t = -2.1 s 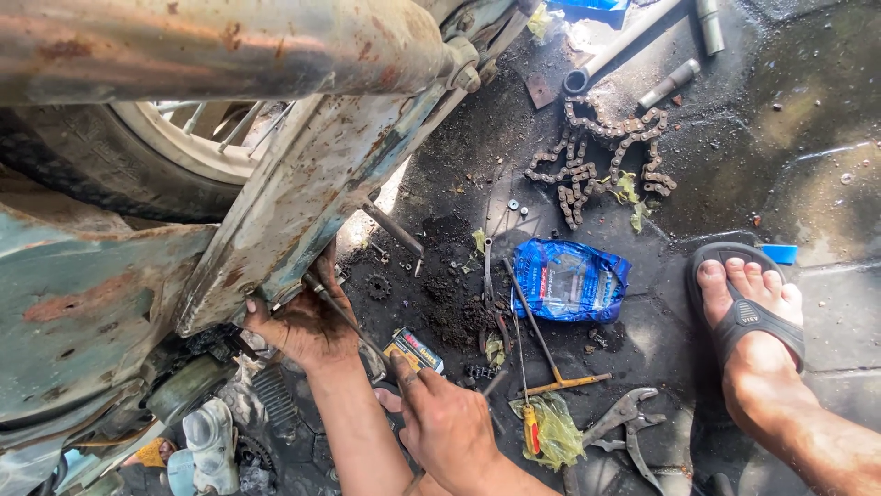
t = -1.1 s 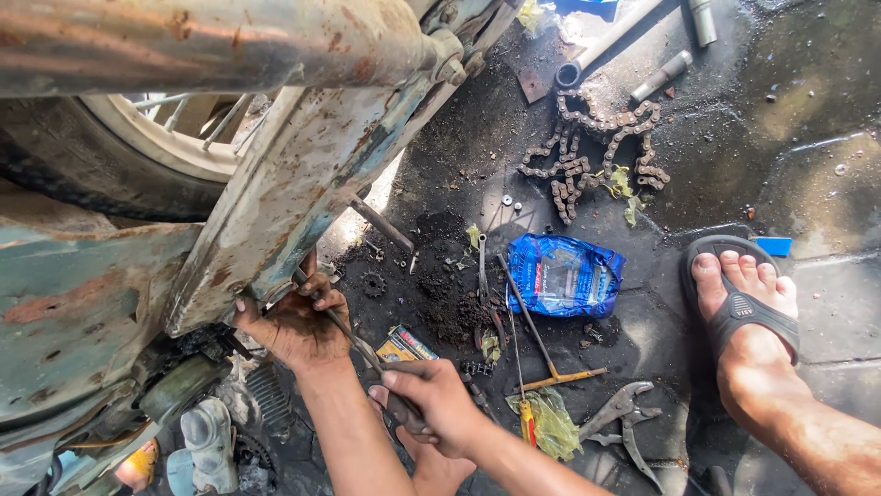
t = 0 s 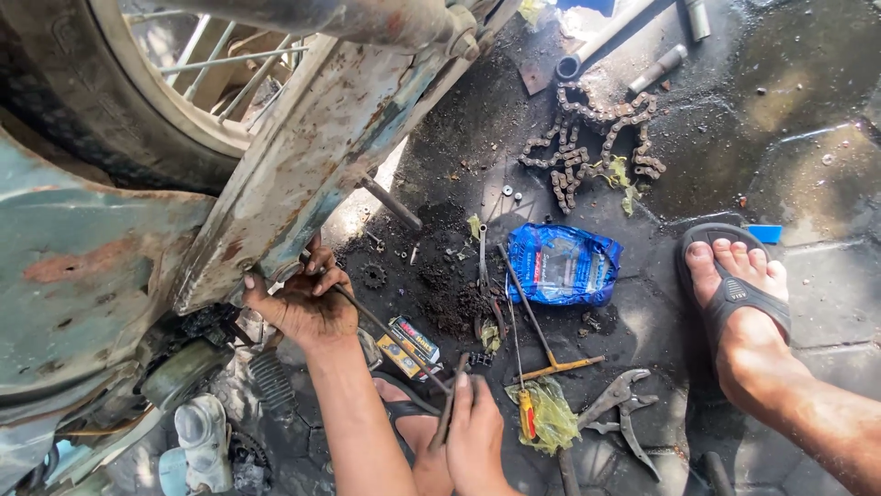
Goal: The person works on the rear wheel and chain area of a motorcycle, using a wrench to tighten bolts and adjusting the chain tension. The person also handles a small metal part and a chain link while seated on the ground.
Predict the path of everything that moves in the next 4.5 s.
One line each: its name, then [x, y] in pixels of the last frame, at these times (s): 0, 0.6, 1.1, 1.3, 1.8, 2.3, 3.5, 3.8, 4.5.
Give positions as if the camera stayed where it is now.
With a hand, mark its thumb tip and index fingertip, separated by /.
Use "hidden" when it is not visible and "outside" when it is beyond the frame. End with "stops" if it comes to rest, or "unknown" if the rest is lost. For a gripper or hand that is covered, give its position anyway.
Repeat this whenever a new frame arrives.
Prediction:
dark T-handle socket wrench: [399, 344] [395, 350] [394, 353] [396, 343] [392, 348] [389, 336] [586, 342] stops
rusty metal chain guard: [296, 154] [294, 154] [291, 157] [292, 156] [292, 159] [295, 161] outside outside outside
left hand: [243, 275]/[295, 229] [241, 277]/[290, 227] [241, 279]/[289, 231] [241, 275]/[293, 231] [243, 278]/[292, 228] [242, 279]/[287, 229] [369, 116]/[345, 19] [344, 137]/[368, 109] [331, 135]/[368, 121]
right hand: [465, 375]/[457, 388] [447, 384]/[441, 402] [448, 379]/[430, 420] [456, 370]/[454, 418] [454, 374]/[436, 403] [441, 383]/[437, 401] outside outside outside

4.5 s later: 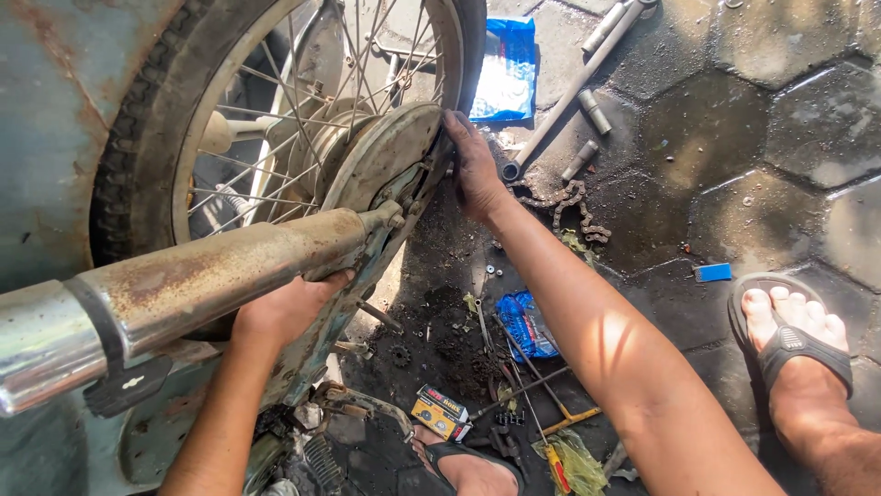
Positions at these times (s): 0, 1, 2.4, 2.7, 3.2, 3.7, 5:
left hand: [327, 292]/[350, 273] [358, 276]/[327, 241] [360, 266]/[324, 235] [354, 273]/[335, 231] [347, 287]/[327, 257] [334, 313]/[317, 293] [328, 307]/[311, 273]
right hand: [454, 114]/[441, 109] [469, 95]/[438, 101] [458, 99]/[444, 96] [458, 97]/[452, 89] [456, 97]/[443, 91] [450, 99]/[439, 96] [459, 94]/[443, 102]

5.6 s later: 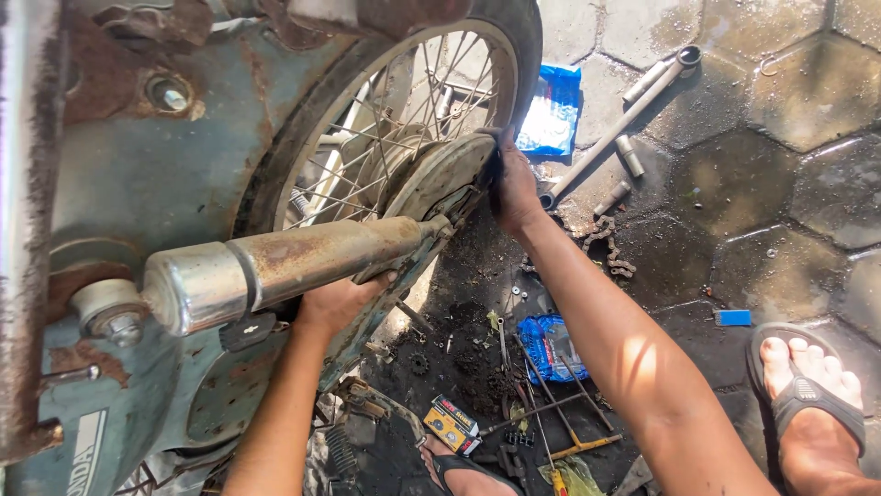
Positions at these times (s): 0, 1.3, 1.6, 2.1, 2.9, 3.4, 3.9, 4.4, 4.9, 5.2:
dark T-handle socket wrench: [534, 411] [534, 411] [534, 411] [534, 411] [534, 411] [502, 409] [482, 409] [399, 412] [399, 403] [399, 413]
rusty metal chain guard: [429, 190] [432, 182] [432, 183] [428, 190] [421, 186] [415, 201] [388, 256] [382, 261] stops
left hand: [393, 280]/[373, 238] [383, 279]/[396, 260] [384, 279]/[397, 263] [392, 279]/[387, 248] [390, 284]/[372, 248] [368, 302]/[331, 266] [363, 297]/[333, 284] [360, 305]/[335, 294] stops
right hand: [513, 128]/[478, 131] [447, 235]/[476, 205] [447, 235]/[472, 201] [488, 181]/[486, 168] [496, 140]/[474, 142] [485, 372]/[492, 362] [529, 419]/[510, 394] [423, 425]/[420, 413] [424, 417]/[420, 406] [425, 417]/[417, 425]

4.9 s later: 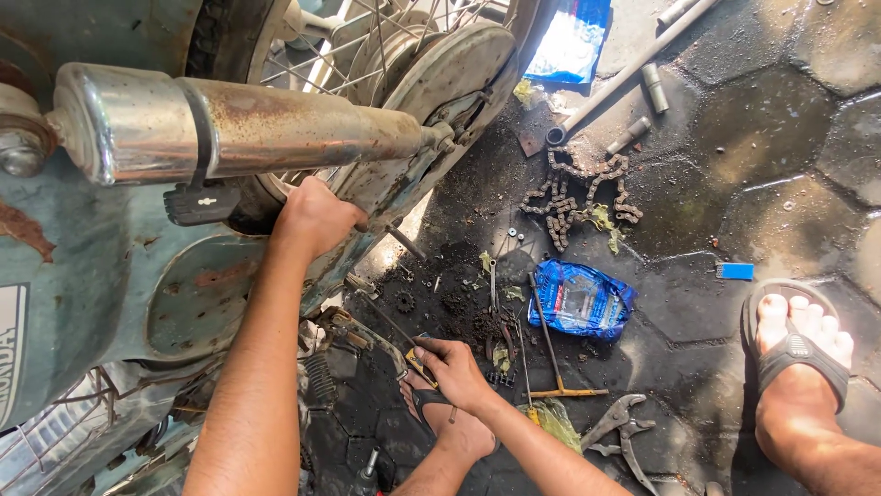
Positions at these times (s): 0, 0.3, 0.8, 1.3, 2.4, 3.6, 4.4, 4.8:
dark T-handle socket wrench: [396, 328] [397, 335] [403, 337] [402, 324] [390, 328] [524, 296] stops
rusty metal chain guard: [385, 172] [385, 172] [388, 175] [390, 172] [389, 175] [434, 90] stops
left hand: [361, 219]/[332, 202] [365, 222]/[331, 203] [364, 223]/[333, 204] [363, 220]/[331, 202] [363, 222]/[336, 203] [371, 219]/[349, 198] [373, 211]/[346, 180] [371, 212]/[343, 189]
right hand: [419, 351]/[415, 342] [422, 350]/[412, 358] [421, 346]/[425, 359] [411, 366]/[422, 330] [419, 367]/[417, 363] [532, 36]/[527, 31] [539, 37]/[515, 34] [538, 45]/[530, 38]

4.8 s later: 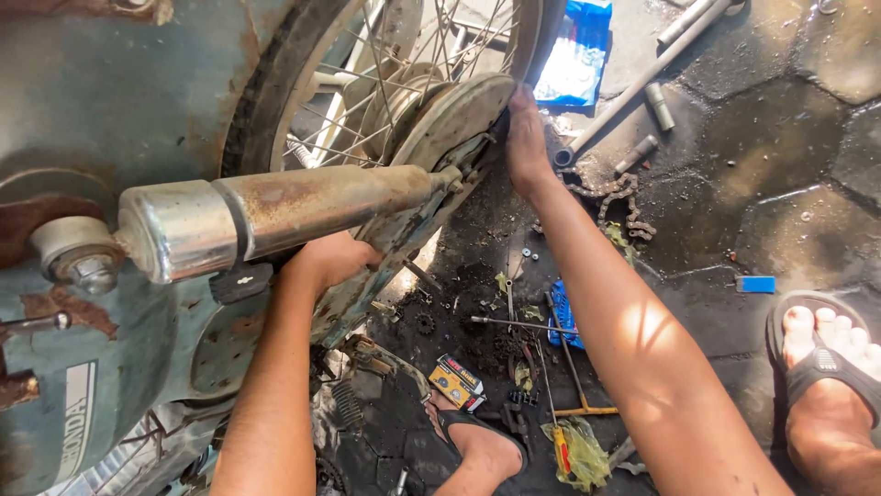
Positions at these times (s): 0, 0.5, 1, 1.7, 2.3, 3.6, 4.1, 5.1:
right hand: [531, 91]/[525, 78] [414, 291]/[417, 297] [368, 307]/[364, 312] [369, 308]/[367, 310] [371, 320]/[371, 320] [365, 311]/[366, 312] [369, 321]/[373, 308] [512, 286]/[513, 272]

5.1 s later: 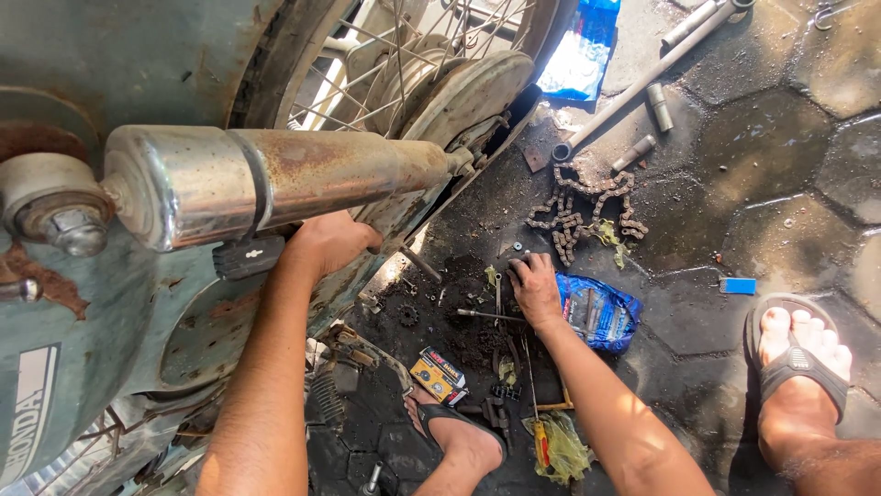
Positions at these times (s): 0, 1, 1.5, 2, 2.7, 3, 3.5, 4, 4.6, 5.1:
rusty metal chain guard: [443, 121] [443, 118] [437, 123] [441, 125] [386, 207] [388, 210] [380, 212] [362, 237] stops
left hand: [379, 241]/[356, 215] [388, 238]/[371, 182] [397, 237]/[358, 178] [411, 228]/[384, 184] [357, 306]/[375, 270] [364, 295]/[369, 266] [362, 292]/[364, 268] [350, 304]/[356, 275] stops
right hand: [510, 274]/[512, 259] [431, 214]/[431, 204] [427, 213]/[439, 194] [426, 215]/[456, 189] [418, 222]/[447, 185] [424, 222]/[447, 185] [424, 226]/[447, 184] [539, 257]/[541, 249] [508, 271]/[503, 260] [385, 297]/[388, 285]

